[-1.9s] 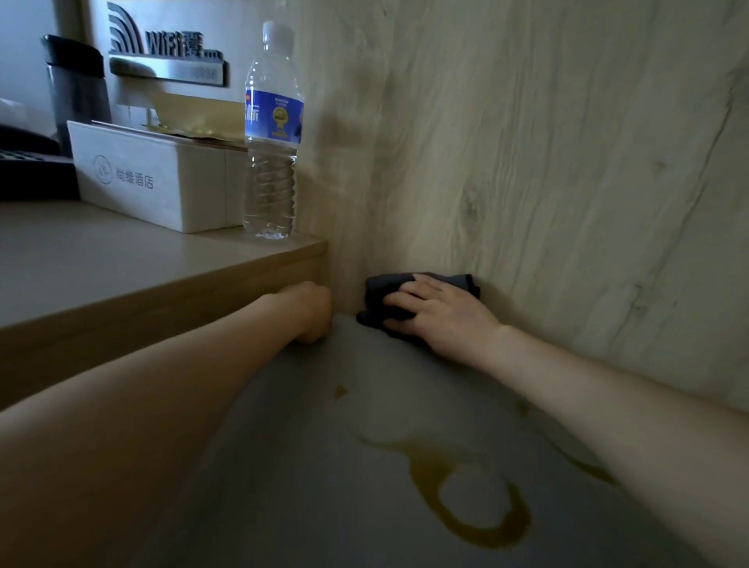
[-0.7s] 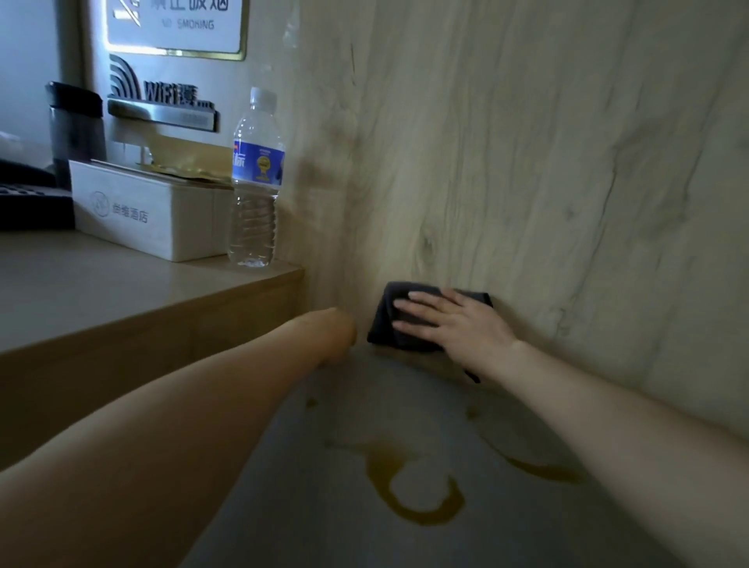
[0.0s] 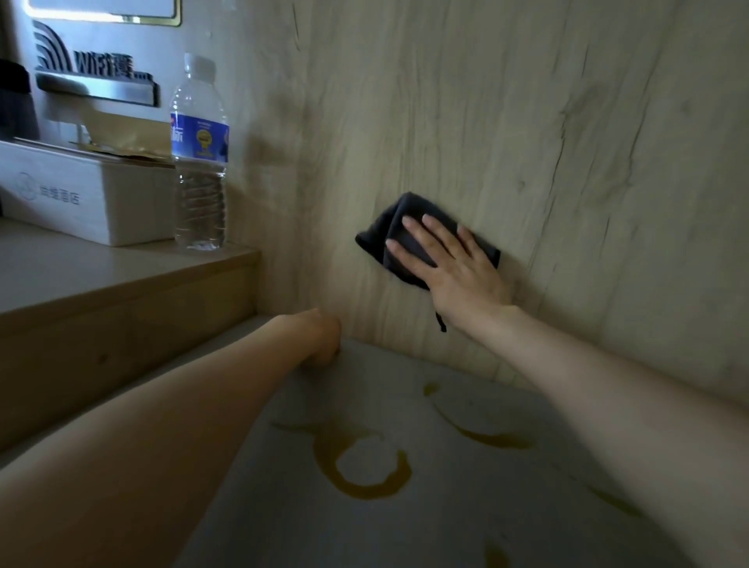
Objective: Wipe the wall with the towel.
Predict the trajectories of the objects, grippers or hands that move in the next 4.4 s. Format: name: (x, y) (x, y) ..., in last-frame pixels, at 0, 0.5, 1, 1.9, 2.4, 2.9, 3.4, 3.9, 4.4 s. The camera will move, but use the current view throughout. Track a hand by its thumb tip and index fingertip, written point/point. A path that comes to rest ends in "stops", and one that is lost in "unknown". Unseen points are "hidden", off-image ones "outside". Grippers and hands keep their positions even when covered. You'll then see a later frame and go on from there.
gray and purple towel: (419, 240) (535, 360) (481, 295) (466, 341) (460, 357) (463, 355) (448, 371) (283, 284) (275, 316)
left hand: (326, 346)/(330, 343) (370, 370)/(394, 356) (372, 371)/(398, 361) (382, 365)/(400, 363) (372, 375)/(397, 370) (391, 363)/(383, 378) (377, 375)/(389, 362) (226, 341)/(240, 325) (236, 345)/(248, 336)
right hand: (437, 269)/(391, 229) (574, 386)/(514, 371) (521, 324)/(460, 291) (477, 367)/(452, 362) (478, 368)/(480, 383) (496, 383)/(485, 358) (467, 405)/(458, 378) (297, 282)/(286, 290) (280, 316)/(273, 327)

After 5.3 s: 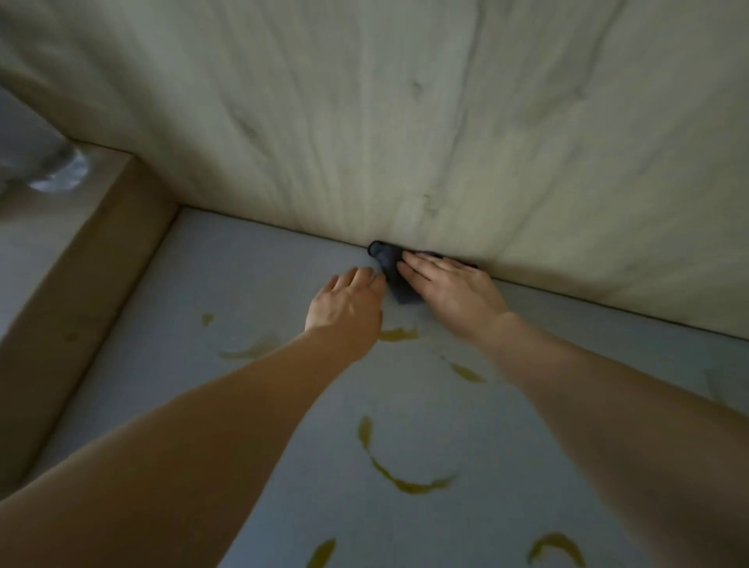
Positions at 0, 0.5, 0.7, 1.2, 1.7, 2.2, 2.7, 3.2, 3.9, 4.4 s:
gray and purple towel: (407, 272) (514, 300) (516, 300) (520, 303) (536, 305) outside outside outside outside outside
left hand: (381, 301)/(384, 261) (483, 335)/(473, 284) (479, 333)/(469, 285) (472, 333)/(465, 288) (472, 331)/(464, 286) (698, 360)/(697, 318) outside outside outside outside
right hand: (423, 286)/(406, 278) (526, 321)/(497, 313) (515, 306)/(488, 280) (520, 309)/(490, 276) (557, 317)/(514, 307) outside/(739, 336) outside outside outside outside

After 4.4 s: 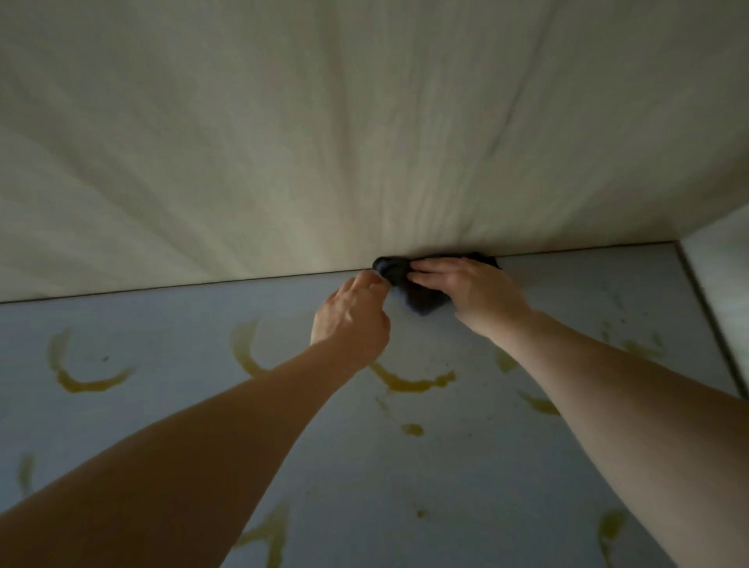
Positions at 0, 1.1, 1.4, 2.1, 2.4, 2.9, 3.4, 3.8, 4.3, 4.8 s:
gray and purple towel: (424, 279) (682, 256) (694, 276) outside outside outside outside outside outside outside
left hand: (382, 300)/(389, 269) (561, 310)/(566, 273) (566, 321)/(559, 281) (657, 508)/(689, 463) (646, 551)/(689, 511) (626, 549)/(665, 506) (577, 545)/(626, 522) outside/(499, 552) outside outside
right hand: (445, 280)/(404, 263) (695, 278)/(694, 255) (705, 307)/(708, 278) outside outside outside outside outside outside outside

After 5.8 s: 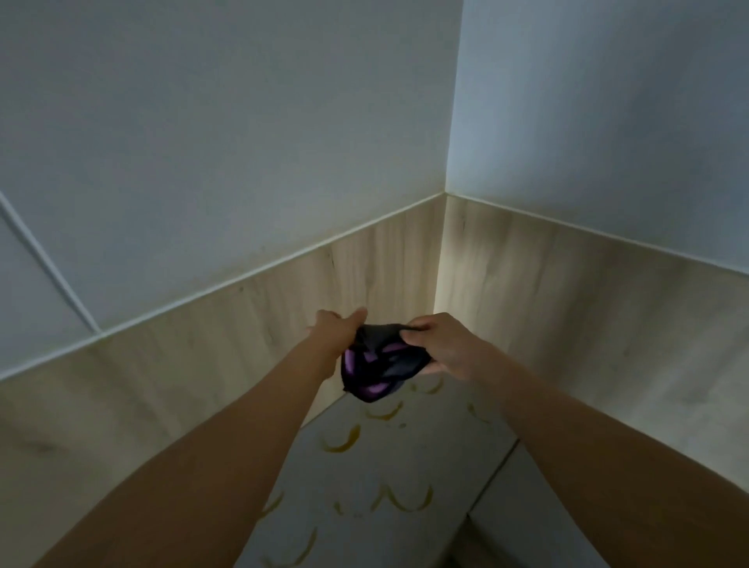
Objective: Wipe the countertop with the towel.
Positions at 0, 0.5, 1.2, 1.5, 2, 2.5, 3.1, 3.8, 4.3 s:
gray and purple towel: (382, 361) (387, 350) (391, 369) (358, 382) (366, 395) (376, 352) (362, 361) (388, 333) (391, 313)
left hand: (366, 302)/(343, 322) (352, 328)/(348, 315) (330, 300)/(327, 324) (318, 362)/(316, 337) (379, 364)/(375, 363) (364, 279)/(390, 314) (311, 297)/(316, 315) (322, 298)/(297, 291) (335, 276)/(327, 287)
right hand: (397, 335)/(395, 337) (395, 299)/(394, 322) (386, 360)/(386, 325) (427, 335)/(431, 328) (390, 326)/(391, 312) (405, 373)/(404, 381) (420, 340)/(411, 338) (452, 311)/(453, 295) (444, 265)/(443, 278)

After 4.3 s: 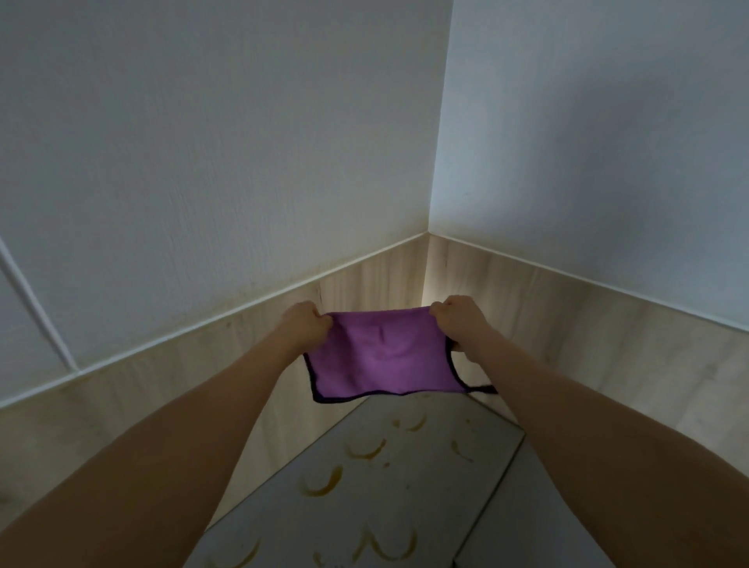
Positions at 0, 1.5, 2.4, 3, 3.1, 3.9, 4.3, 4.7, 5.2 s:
gray and purple towel: (382, 351) (407, 374) (483, 412) (473, 425) (472, 425) (475, 419) (481, 430) (482, 431) (493, 428)
left hand: (328, 315)/(319, 325) (378, 381)/(384, 348) (470, 405)/(460, 409) (446, 423)/(443, 418) (447, 429)/(442, 420) stops
right hand: (433, 306)/(432, 318) (434, 376)/(425, 354) (493, 399)/(499, 397) (465, 422)/(479, 414) (463, 423)/(479, 414) (474, 424)/(468, 407) (476, 431)/(478, 415) (470, 434)/(479, 421) (486, 433)/(497, 416)

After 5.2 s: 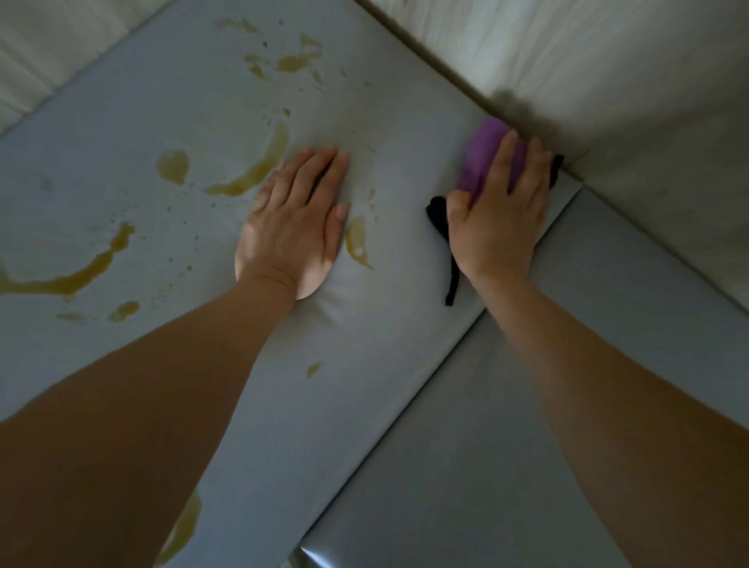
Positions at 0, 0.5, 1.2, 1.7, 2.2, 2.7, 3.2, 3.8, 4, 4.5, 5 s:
gray and purple towel: (491, 176) (507, 202) (395, 206) (408, 143) (388, 77) (389, 142) (350, 41) (319, 3) (329, 51) (285, 25) (255, 6)
left hand: (339, 202)/(333, 151) (338, 201)/(335, 150) (338, 200)/(335, 150) (336, 200)/(333, 152) (337, 201)/(333, 156) (337, 189)/(334, 152) (203, 107)/(174, 70) stops
right hand: (466, 192)/(512, 138) (478, 200)/(540, 165) (361, 219)/(382, 166) (375, 164)/(392, 115) (367, 94)/(373, 33) (355, 182)/(369, 122) (321, 73)/(336, 14) (293, 27)/outside (313, 84)/(303, 47) (275, 53)/(250, 0) (243, 41)/outside

